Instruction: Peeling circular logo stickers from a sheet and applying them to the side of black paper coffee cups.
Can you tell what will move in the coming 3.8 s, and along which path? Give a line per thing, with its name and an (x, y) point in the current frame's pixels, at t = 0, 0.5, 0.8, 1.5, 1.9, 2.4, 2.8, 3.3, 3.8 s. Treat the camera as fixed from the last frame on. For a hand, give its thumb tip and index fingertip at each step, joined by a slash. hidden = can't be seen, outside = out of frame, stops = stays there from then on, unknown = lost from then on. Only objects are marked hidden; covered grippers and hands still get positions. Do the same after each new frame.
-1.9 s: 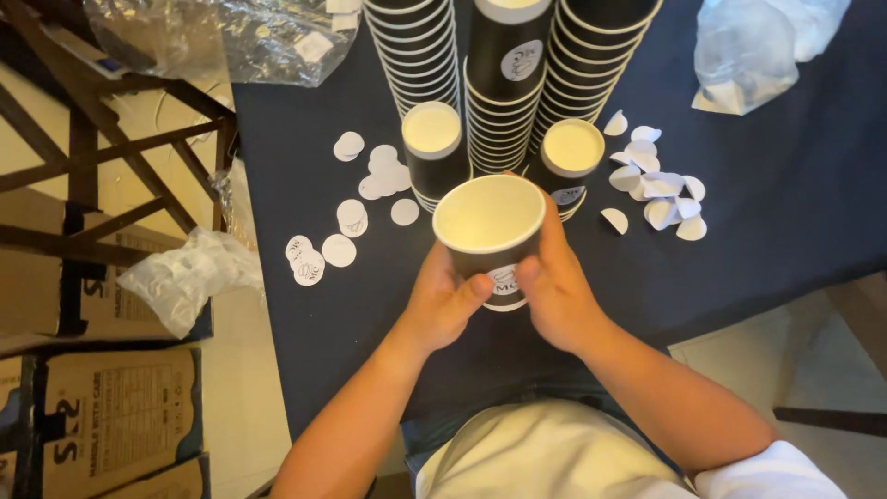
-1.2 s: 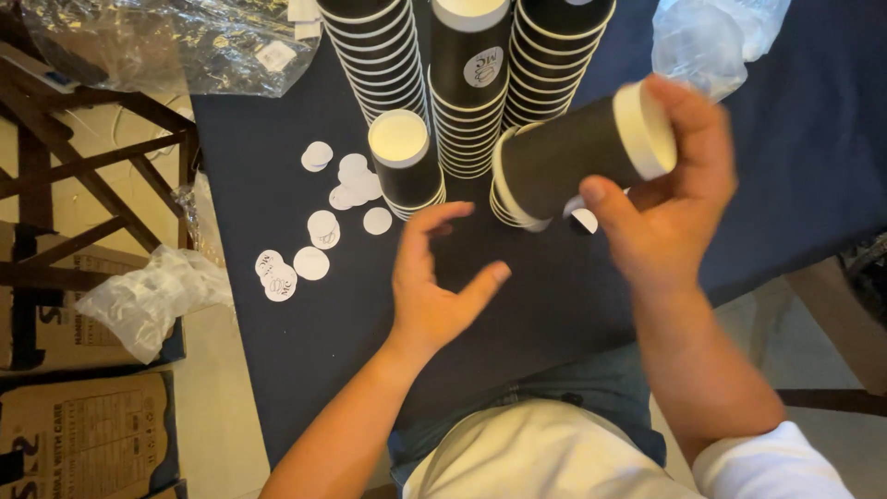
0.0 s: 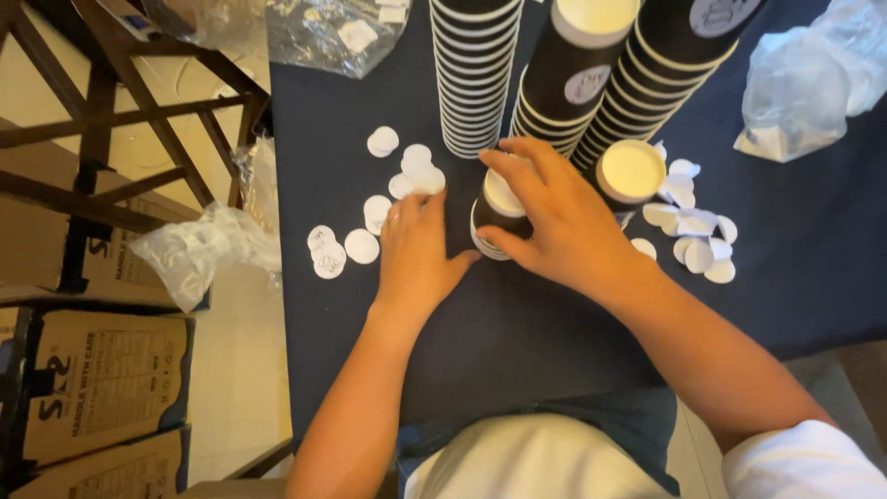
plain black paper cup: (503, 205) (503, 198) (503, 194) (520, 195) (549, 186) (574, 175) (487, 303) (530, 234) (514, 237)
short stack of plain black cups: (495, 231) (495, 209) (491, 208) (479, 218) (480, 215) (490, 181) stops
round white logo sticker: hidden (446, 218) (455, 196) hidden hidden (449, 221) (447, 200) (447, 194) (552, 253)
left hand: (477, 256)/(443, 188) (437, 215)/(443, 195) (442, 192)/(428, 173) (528, 266)/(487, 162) (533, 251)/(490, 184) (464, 245)/(451, 212) (437, 202)/(434, 216) (434, 196)/(434, 187) (551, 270)/(554, 256)
right hand: (486, 230)/(487, 154) (484, 239)/(536, 135) (490, 236)/(535, 136) (507, 241)/(553, 135) (514, 235)/(600, 141) (556, 234)/(635, 127) (501, 338)/(455, 285) (477, 287)/(460, 272) (560, 277)/(581, 246)

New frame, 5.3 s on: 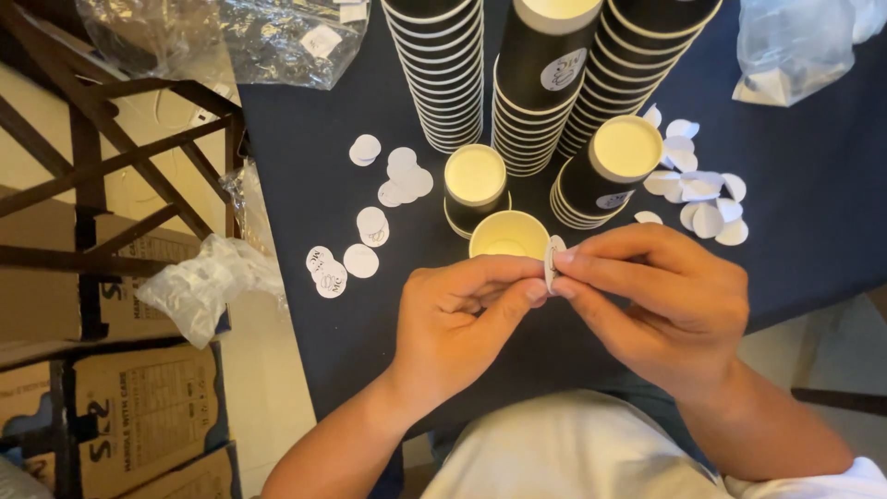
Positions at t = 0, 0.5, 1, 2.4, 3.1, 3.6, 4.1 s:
round white logo sticker: (553, 263) (573, 273) (574, 264) (579, 267) (573, 281) (575, 302) (569, 299)
left hand: (539, 287)/(545, 273) (558, 297)/(565, 281) (556, 287)/(570, 271) (575, 293)/(578, 280) (567, 300)/(572, 290) (572, 299)/(567, 310) (573, 302)/(569, 313)
right hand: (554, 278)/(563, 264) (577, 292)/(586, 274) (577, 286)/(585, 269) (588, 286)/(588, 272) (588, 297)/(585, 281) (585, 309)/(576, 303) (587, 313)/(585, 307)

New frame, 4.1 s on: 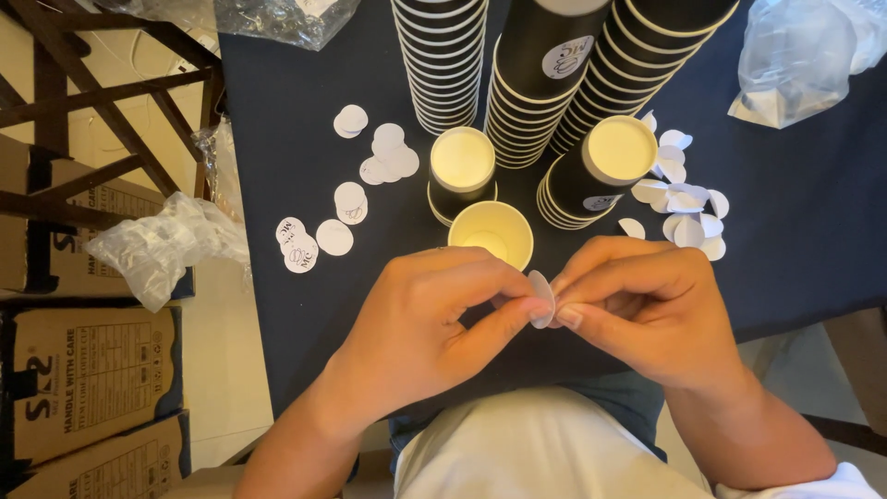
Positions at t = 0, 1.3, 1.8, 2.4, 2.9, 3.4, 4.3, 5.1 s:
round white logo sticker: (541, 299) (551, 307) stops
left hand: (545, 302)/(539, 314) (548, 313)/(547, 316) (546, 312)/(545, 320) (546, 318)/(546, 322) stops
right hand: (558, 316)/(556, 309) (563, 321)/(561, 314) (562, 324)/(560, 317) stops

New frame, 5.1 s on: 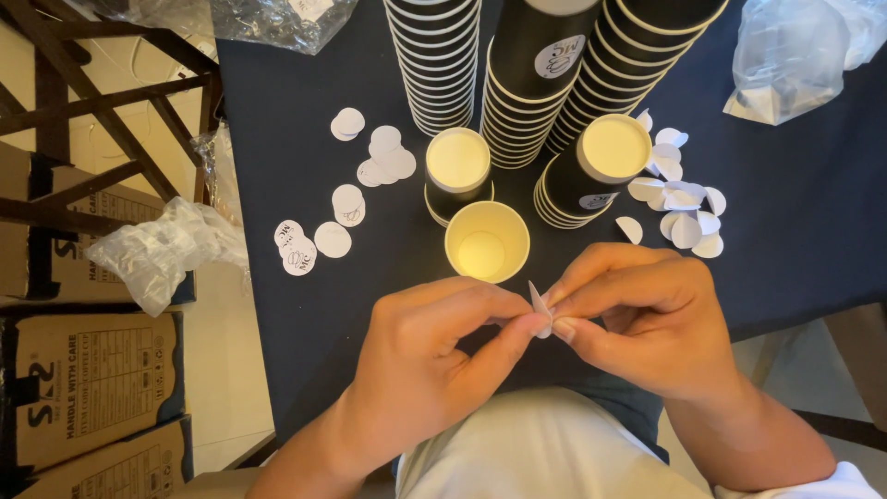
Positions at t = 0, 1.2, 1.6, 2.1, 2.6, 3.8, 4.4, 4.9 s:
left hand: (537, 319)/(535, 319) (537, 318)/(536, 318) (536, 317)/(534, 317) (538, 319)/(533, 319) (538, 323)/(537, 323) (542, 329)/(544, 329) (551, 337)/(546, 322) (544, 325)/(541, 319)

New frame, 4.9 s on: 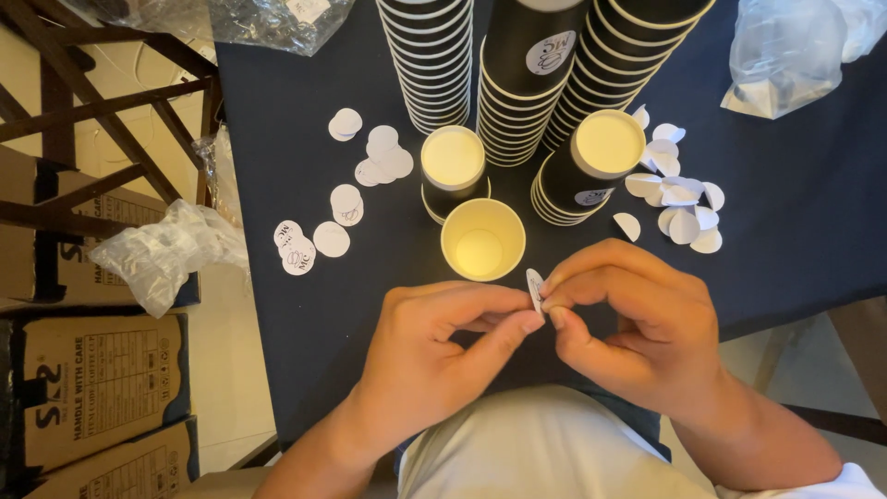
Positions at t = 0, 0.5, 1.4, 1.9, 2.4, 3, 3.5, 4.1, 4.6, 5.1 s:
round white logo sticker: (535, 294) (533, 293) (525, 297) (537, 288) (532, 294) (539, 277) (538, 278) (535, 274) (534, 278) (528, 277)
left hand: (536, 318)/(534, 311) (525, 310)/(531, 311) (514, 311)/(515, 317) (520, 312)/(515, 317) (534, 298)/(516, 280) (542, 302)/(524, 277) (540, 303)/(524, 284) (531, 295)/(522, 277) (531, 288)/(525, 290) (517, 276)/(520, 276)
right hand: (553, 305)/(554, 312) (541, 320)/(549, 308) (548, 303)/(537, 285) (547, 274)/(540, 286) (537, 287)/(549, 235) (553, 295)/(596, 227) (555, 294)/(599, 233) (547, 293)/(587, 224) (541, 287)/(585, 231) (573, 263)/(587, 215)

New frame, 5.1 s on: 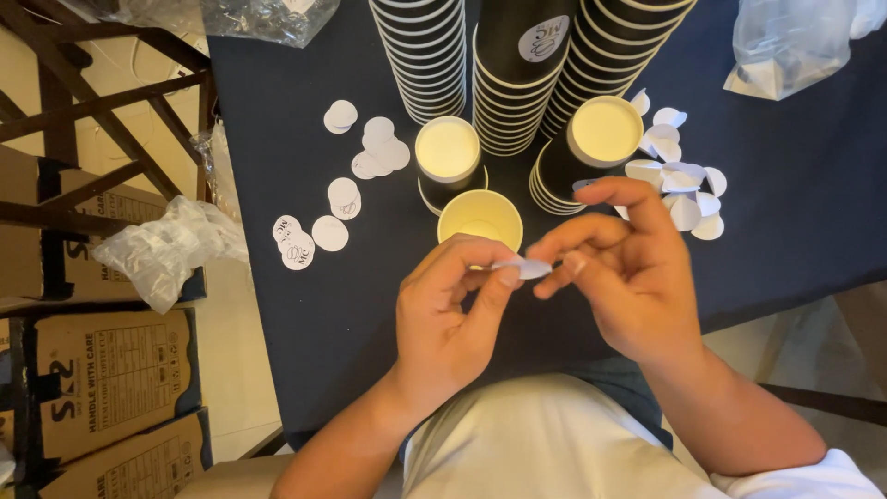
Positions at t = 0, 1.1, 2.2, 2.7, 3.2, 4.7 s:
plain black paper cup: (480, 222) (465, 239) (482, 287) (466, 277) (466, 276) (459, 254)
round white logo sticker: (523, 268) (487, 308) (540, 229) (523, 223) (531, 213) (552, 238)
left hand: (510, 267)/(515, 266) (494, 277)/(432, 198) (453, 301)/(505, 224) (437, 285)/(475, 231) (436, 295)/(473, 225) (443, 273)/(472, 198)
right hand: (569, 252)/(581, 203) (495, 326)/(478, 300) (526, 258)/(511, 198) (519, 259)/(521, 183) (527, 227)/(534, 198) (560, 243)/(574, 229)

